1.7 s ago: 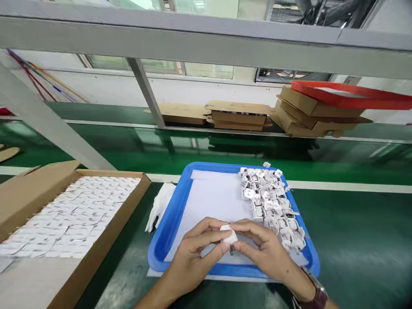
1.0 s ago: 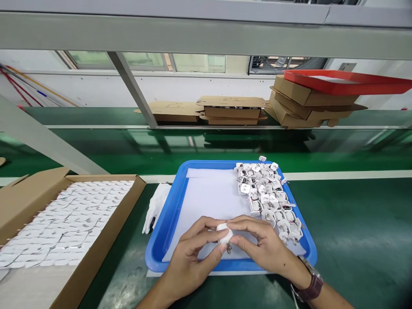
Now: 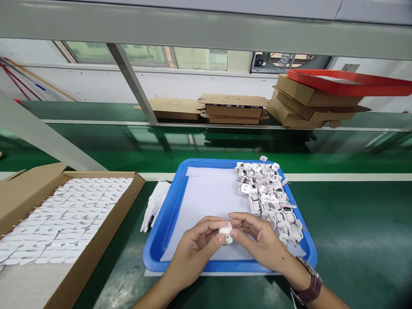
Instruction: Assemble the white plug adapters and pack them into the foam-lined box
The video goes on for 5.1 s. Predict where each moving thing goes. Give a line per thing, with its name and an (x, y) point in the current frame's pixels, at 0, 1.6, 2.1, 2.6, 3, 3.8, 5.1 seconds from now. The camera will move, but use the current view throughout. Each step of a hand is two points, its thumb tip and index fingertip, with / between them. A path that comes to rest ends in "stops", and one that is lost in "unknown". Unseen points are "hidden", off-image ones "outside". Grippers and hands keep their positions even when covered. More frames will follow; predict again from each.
white plug adapter: (226, 233) outside outside hidden hidden hidden hidden
white plug adapter: hidden hidden hidden hidden (245, 204) (252, 209) (224, 227)
left hand: (223, 234)/(229, 226) outside outside outside/(9, 219) (239, 219)/(239, 208) (253, 214)/(250, 216) (222, 230)/(227, 225)

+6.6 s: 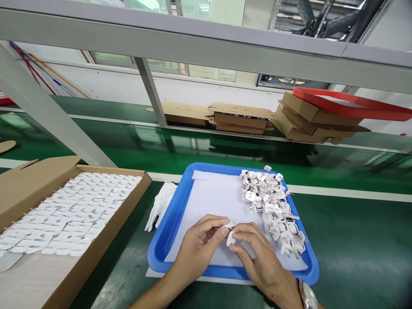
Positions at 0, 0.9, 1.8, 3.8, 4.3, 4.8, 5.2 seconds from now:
white plug adapter: (230, 233) (231, 232) (236, 233) (19, 261) stops
white plug adapter: hidden hidden hidden hidden (264, 210) (240, 219) (240, 228)
left hand: (227, 229)/(232, 222) (230, 237)/(235, 228) (233, 239)/(241, 227) outside (240, 217)/(242, 204) (245, 216)/(241, 217) (239, 234)/(233, 210)
right hand: (236, 247)/(231, 238) (237, 240)/(231, 223) (240, 236)/(235, 216) unknown

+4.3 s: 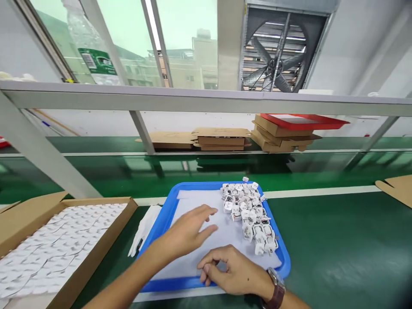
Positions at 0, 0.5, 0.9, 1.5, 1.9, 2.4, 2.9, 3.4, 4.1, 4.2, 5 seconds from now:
white plug adapter: (236, 215) (214, 225) (211, 231) (204, 243) (201, 241) (204, 238) stops
left hand: (214, 223)/(217, 213) (220, 223)/(218, 225) (210, 237)/(209, 218) (208, 241)/(210, 246) (203, 235)/(209, 235) (205, 239)/(209, 236) (203, 240)/(205, 239) (202, 239)/(203, 238) (203, 242)/(206, 240) (203, 241)/(207, 239) (203, 238)/(205, 238)
right hand: (206, 266)/(197, 275) (216, 242)/(207, 242) (216, 235)/(213, 230) (212, 248)/(207, 241) (211, 253)/(203, 248) (212, 248)/(208, 243) (217, 250)/(201, 244) (218, 250)/(202, 247) (215, 251)/(208, 246) (216, 250)/(209, 245) (212, 258)/(201, 244)

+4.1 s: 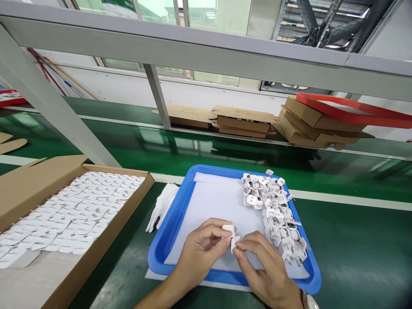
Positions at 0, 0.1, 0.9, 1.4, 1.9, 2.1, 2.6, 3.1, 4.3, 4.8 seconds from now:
white plug adapter: (231, 236) (231, 236) (230, 236) (233, 237) (233, 237) (233, 238) (233, 240) (234, 239) outside (22, 266)
left hand: (229, 239)/(232, 238) (229, 239)/(233, 238) (230, 236)/(231, 236) (233, 243)/(241, 229) (232, 245)/(237, 238) (232, 248)/(240, 240) (232, 248)/(240, 243) (234, 247)/(238, 242) (17, 254)/(12, 240) (13, 278)/(25, 259)
right hand: (241, 252)/(237, 248) (243, 251)/(238, 247) (238, 259)/(229, 244) (242, 250)/(232, 238) (239, 244)/(233, 226) (239, 245)/(234, 229) (238, 248)/(232, 223) (239, 247)/(235, 219) unknown

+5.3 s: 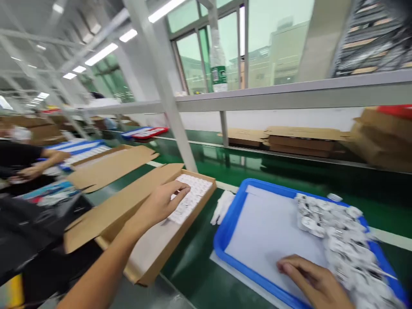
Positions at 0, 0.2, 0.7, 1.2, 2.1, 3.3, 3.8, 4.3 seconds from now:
white plug adapter: hidden (314, 226) (310, 221) (300, 240) (281, 245) (280, 256) (281, 253) (281, 251)
left hand: (190, 191)/(188, 195) (244, 194)/(243, 202) (308, 231)/(306, 205) (289, 245)/(301, 236) (284, 261)/(292, 248) (290, 273)/(290, 249) unknown
right hand: (287, 268)/(282, 272) (283, 265)/(281, 281) (284, 265)/(279, 276) (303, 254)/(302, 233) (295, 263)/(287, 255) unknown

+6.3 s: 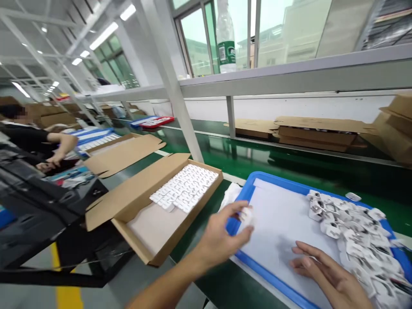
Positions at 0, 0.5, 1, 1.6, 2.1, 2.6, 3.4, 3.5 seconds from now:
white plug adapter: (245, 217) (167, 211) hidden hidden hidden (177, 208) stops
white plug adapter: hidden hidden hidden (333, 226) (310, 230) (296, 234) (289, 239) (288, 240)
left hand: (249, 225)/(249, 205) (170, 213)/(172, 206) (179, 204)/(178, 197) (316, 233)/(332, 228) (315, 221)/(307, 216) (295, 239)/(299, 220) (289, 241)/(297, 236) (288, 240)/(295, 235)

